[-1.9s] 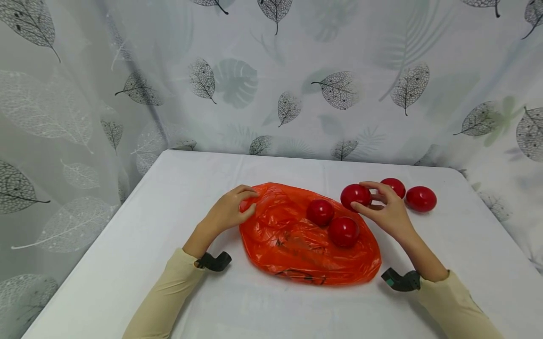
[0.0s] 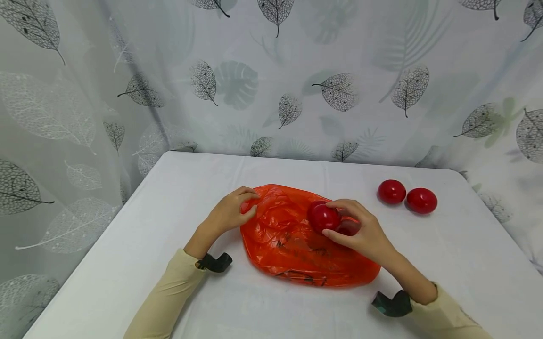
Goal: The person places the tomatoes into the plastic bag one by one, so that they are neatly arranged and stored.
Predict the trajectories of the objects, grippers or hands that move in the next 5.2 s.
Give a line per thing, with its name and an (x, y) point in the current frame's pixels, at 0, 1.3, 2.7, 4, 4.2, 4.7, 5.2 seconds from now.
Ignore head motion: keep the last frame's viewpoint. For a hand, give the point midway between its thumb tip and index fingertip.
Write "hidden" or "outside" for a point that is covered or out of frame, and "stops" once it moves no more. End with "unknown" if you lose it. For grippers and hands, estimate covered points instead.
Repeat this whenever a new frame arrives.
red tomato: (324, 219) (307, 245) stops
right hand: (330, 219) (309, 247) (312, 248) (340, 222) (346, 217) (365, 206) (385, 198)

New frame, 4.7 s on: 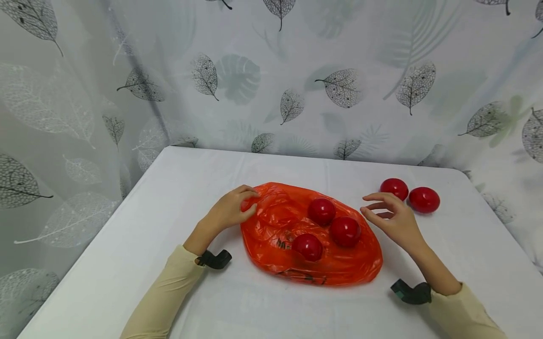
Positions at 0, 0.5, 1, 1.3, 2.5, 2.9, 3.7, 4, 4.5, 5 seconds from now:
red tomato: (424, 200) (424, 200) (424, 200) (424, 200) (423, 198) (424, 199) (423, 190) (418, 188) (409, 185) (390, 185)
right hand: (367, 205) (388, 197) (410, 190) (419, 189) (430, 192) (431, 193) (431, 184) (427, 184) (418, 181) (397, 182)

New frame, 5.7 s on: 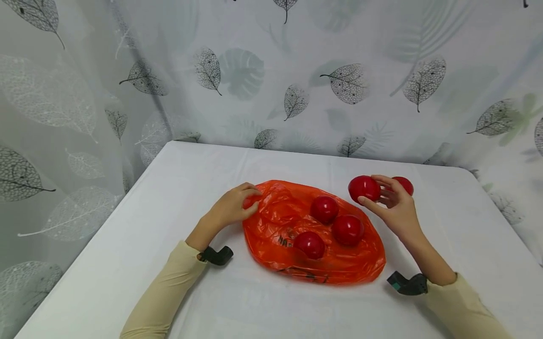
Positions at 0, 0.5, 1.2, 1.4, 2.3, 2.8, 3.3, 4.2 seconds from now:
red tomato: (364, 190) (346, 195) (318, 207) (313, 209) (291, 220) stops
right hand: (370, 188) (351, 193) (322, 205) (317, 208) (292, 218) (290, 221) (288, 221) (296, 224)

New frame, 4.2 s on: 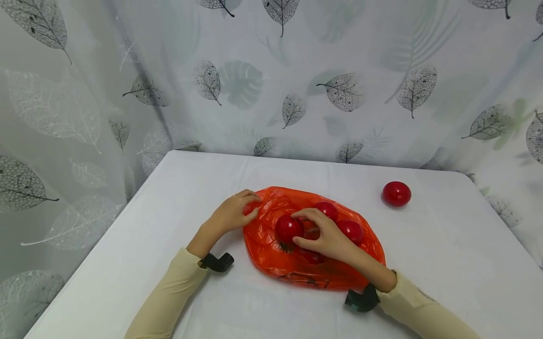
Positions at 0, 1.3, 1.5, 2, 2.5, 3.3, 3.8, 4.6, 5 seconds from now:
right hand: (295, 229) (334, 204) (341, 199) (353, 192) (363, 188) (385, 181) (395, 179) (401, 182) (402, 185)

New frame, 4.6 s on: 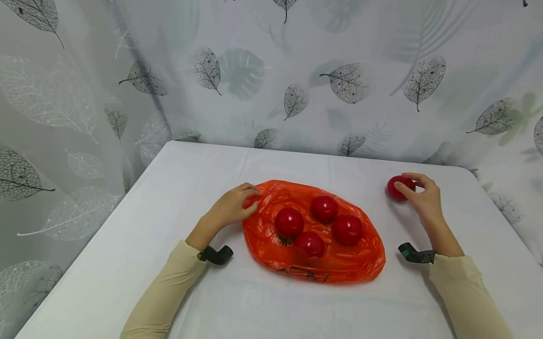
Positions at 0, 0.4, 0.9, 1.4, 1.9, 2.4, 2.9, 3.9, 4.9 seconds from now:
red tomato: (401, 187) (401, 188) (400, 188) (395, 187) (385, 184) (375, 182) (366, 184) (350, 196) (332, 209)
right hand: (404, 178) (405, 180) (405, 181) (400, 180) (390, 177) (379, 176) (372, 180) (356, 193) (337, 208)

